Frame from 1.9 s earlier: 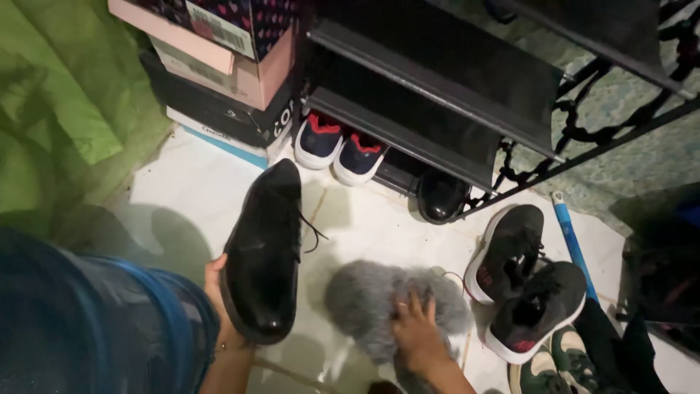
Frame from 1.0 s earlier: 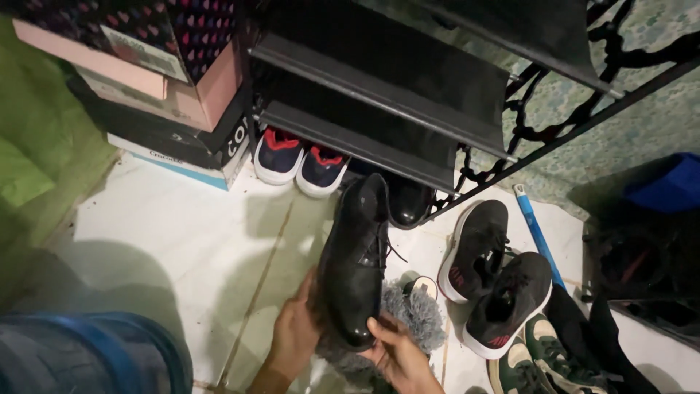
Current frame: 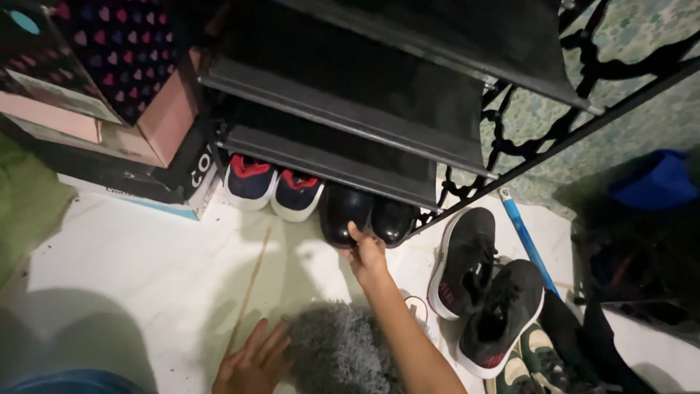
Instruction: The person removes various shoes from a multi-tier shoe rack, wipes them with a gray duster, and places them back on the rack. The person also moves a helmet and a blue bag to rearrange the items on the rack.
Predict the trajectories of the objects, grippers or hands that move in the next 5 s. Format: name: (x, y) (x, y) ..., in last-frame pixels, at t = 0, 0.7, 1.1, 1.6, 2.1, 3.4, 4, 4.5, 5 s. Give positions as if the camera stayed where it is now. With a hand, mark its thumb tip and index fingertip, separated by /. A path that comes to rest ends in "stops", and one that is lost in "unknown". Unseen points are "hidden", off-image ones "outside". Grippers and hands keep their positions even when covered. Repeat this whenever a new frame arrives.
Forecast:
gray fluffy duster: (341, 348) (341, 348) (341, 348) (341, 348) (341, 348) (371, 326) (331, 303) (280, 348) (349, 268)
black sneaker with white sole: (501, 317) (501, 317) (501, 317) (501, 317) (501, 317) (245, 312) (302, 388) (277, 369) (251, 350)
left hand: (238, 348)/(266, 323) (242, 353)/(275, 331) (241, 348)/(270, 334) (244, 359)/(275, 345) (254, 351)/(270, 338) (222, 347)/(248, 331) (269, 383)/(267, 361) unknown
right hand: (350, 225)/(353, 216) (341, 221)/(339, 218) (345, 227)/(345, 227) (339, 245)/(341, 253) (427, 337)/(442, 326) (358, 363)/(370, 317) (373, 280)/(373, 254) (308, 386)/(309, 333) (326, 287)/(339, 247)

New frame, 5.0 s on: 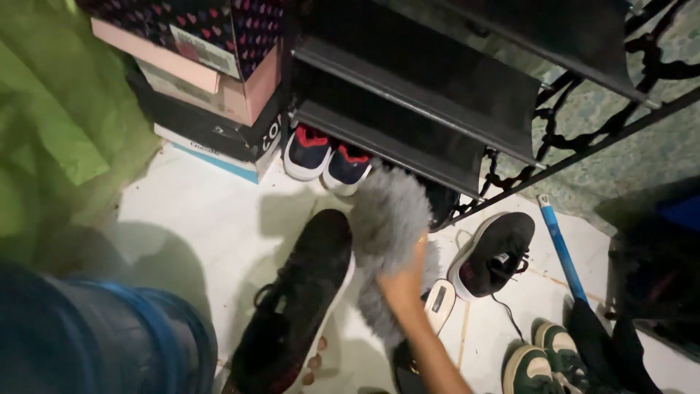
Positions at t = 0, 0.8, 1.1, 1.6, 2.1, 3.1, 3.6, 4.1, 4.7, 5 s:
gray fluffy duster: (392, 241) (345, 330) (362, 319) (362, 319) (362, 319) (362, 319) (362, 319) (362, 319) (397, 304) (340, 301)
black sneaker with white sole: (295, 301) (285, 236) (307, 269) (353, 283) (359, 171) (324, 117) stops
black sneaker with white sole: (493, 254) (493, 254) (493, 254) (493, 254) (493, 254) (494, 253) (497, 274) (393, 292) (312, 264) (349, 237)
left hand: (232, 389)/(256, 367) (270, 266)/(280, 258) (262, 275)/(295, 273) (281, 273)/(336, 289) (262, 242)/(304, 215) (276, 275)/(311, 272) (309, 293)/(332, 288) (356, 301)/(358, 279) (283, 274)/(291, 266) (306, 290)/(314, 288)
right hand: (375, 249)/(392, 214) (329, 356)/(326, 346) (341, 358)/(350, 313) (395, 358)/(392, 278) (370, 214)/(372, 204) (460, 263)/(493, 248) (494, 302)/(499, 310) (391, 362)/(400, 342) (403, 310)/(428, 279) (357, 338)/(335, 288)

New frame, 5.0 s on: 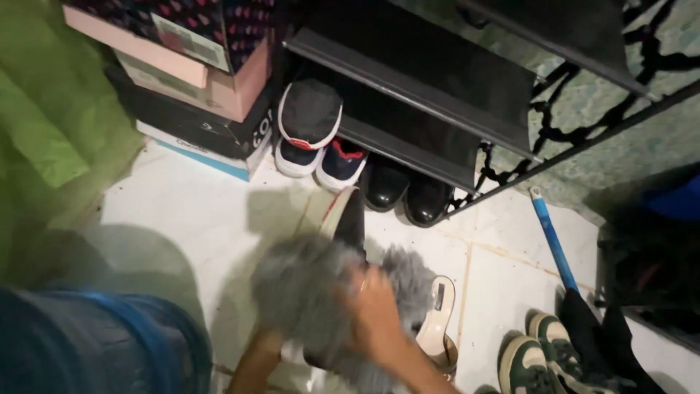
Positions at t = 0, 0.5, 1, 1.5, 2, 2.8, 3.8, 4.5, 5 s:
gray fluffy duster: (334, 301) (365, 287) (362, 342) (362, 342) (362, 342) (362, 342) (362, 342) (358, 345) (339, 294)
black sneaker with white sole: (341, 235) (315, 281) (327, 292) (351, 235) (384, 183) (362, 127) (367, 131) stops
green and cream sneaker: (528, 368) (528, 368) (528, 368) (528, 368) (528, 368) (528, 368) outside (319, 276) (336, 248)
left hand: (299, 291)/(307, 288) (290, 285)/(318, 285) (279, 285)/(300, 294) (277, 253)/(330, 263) (297, 253)/(317, 232) (281, 268)/(304, 254) (346, 316)/(364, 326) (281, 277)/(297, 274) (316, 301)/(305, 272)
right hand: (351, 337)/(328, 288) (366, 292)/(362, 293) (393, 267)/(404, 214) (415, 278)/(405, 255) (389, 254)/(390, 245) (360, 158)/(379, 164) outside (345, 356)/(352, 336) (368, 307)/(353, 279)

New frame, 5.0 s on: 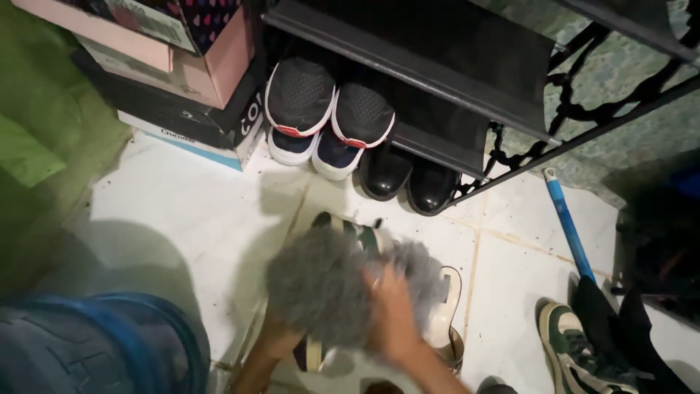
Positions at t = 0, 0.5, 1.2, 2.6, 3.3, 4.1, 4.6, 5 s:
gray fluffy duster: (341, 290) (353, 282) (371, 346) (371, 346) (371, 346) (356, 361) (315, 326) (400, 268)
green and cream sneaker: (334, 246) (301, 272) (310, 257) (473, 164) stops
green and cream sneaker: (574, 350) (574, 350) (574, 350) (574, 350) (566, 372) (289, 296) (343, 253) (308, 297)
left hand: (316, 299)/(306, 268) (280, 286)/(297, 277) (290, 270)/(296, 247) (317, 292)/(332, 284) (310, 308)/(331, 308) (261, 294)/(280, 287) (293, 287)/(296, 275) (282, 300)/(298, 274)
right hand: (371, 303)/(356, 275) (347, 308)/(350, 278) (341, 367)/(360, 283) (475, 244)/(491, 227) (579, 385)/outside outside/(326, 336) (350, 362)/(352, 327) (401, 287)/(397, 283)

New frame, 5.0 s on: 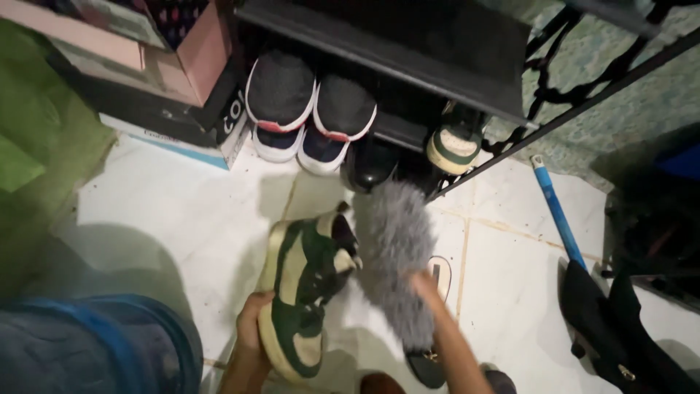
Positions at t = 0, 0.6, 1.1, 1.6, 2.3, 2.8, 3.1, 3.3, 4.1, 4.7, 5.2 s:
gray fluffy duster: (396, 257) (329, 343) (329, 343) (329, 343) (329, 343) outside (489, 362) (562, 391) (441, 351) (410, 334) (423, 351)
green and cream sneaker: (306, 293) (274, 257) (406, 199) (411, 139) (396, 146) stops
black sandal with gold chain: (433, 323) (433, 323) (433, 323) (433, 323) (433, 323) (433, 323) (433, 323) (438, 329) (411, 262) (388, 242) (368, 243)
left hand: (281, 297)/(294, 272) (248, 282)/(266, 265) (325, 277)/(331, 254) (285, 277)/(302, 251) (322, 314)/(326, 293) (382, 376)/(392, 355) (443, 303)/(451, 281) (438, 301)/(457, 295) (421, 302)/(411, 282) (361, 271)/(361, 266) (352, 242)/(366, 240)
right hand: (397, 279)/(392, 276) (360, 362)/(348, 322) (373, 255)/(422, 206) (388, 170)/(437, 135) (406, 327)/(452, 291) outside/(390, 348) (450, 375)/(467, 354) outside/(534, 392) (455, 377)/(460, 360) (401, 334)/(404, 318) outside

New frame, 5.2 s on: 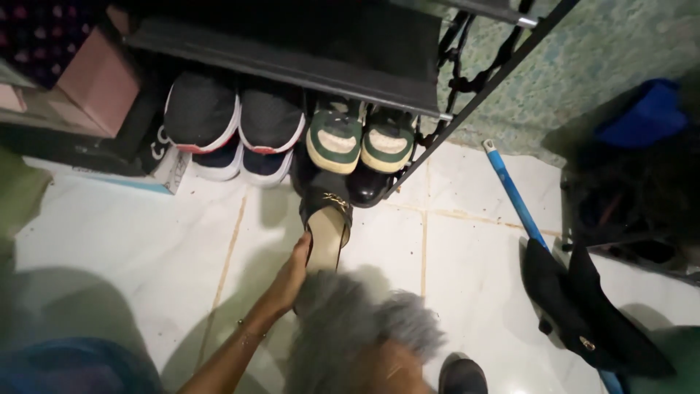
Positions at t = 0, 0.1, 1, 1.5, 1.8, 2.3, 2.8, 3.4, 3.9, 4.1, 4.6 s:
gray fluffy duster: (355, 328) (431, 314) (422, 263) (393, 334) (305, 322) stops
black sandal with gold chain: (325, 235) (328, 253) (362, 286) (341, 265) (336, 299) (310, 129) (203, 34) (197, 28) (178, 18) (197, 27) (205, 29)
left hand: (305, 236)/(325, 233) (313, 243)/(332, 241) (375, 300)/(362, 273) (333, 296)/(332, 274) (313, 325)/(324, 297) (99, 190)/(112, 167) (139, 202)/(148, 183) (153, 199)/(165, 185) (163, 207)/(176, 193) (162, 210)/(174, 195) (229, 227)/(240, 219)
right hand: outside/(380, 378) (411, 343)/(413, 314) (426, 298)/(437, 266) (408, 315)/(419, 275) (418, 269)/(397, 257) (335, 209)/(325, 179) (202, 69)/(207, 50) (201, 48)/(196, 54) (191, 69)/(196, 81) (208, 71)/(210, 78) (288, 214)/(286, 225)

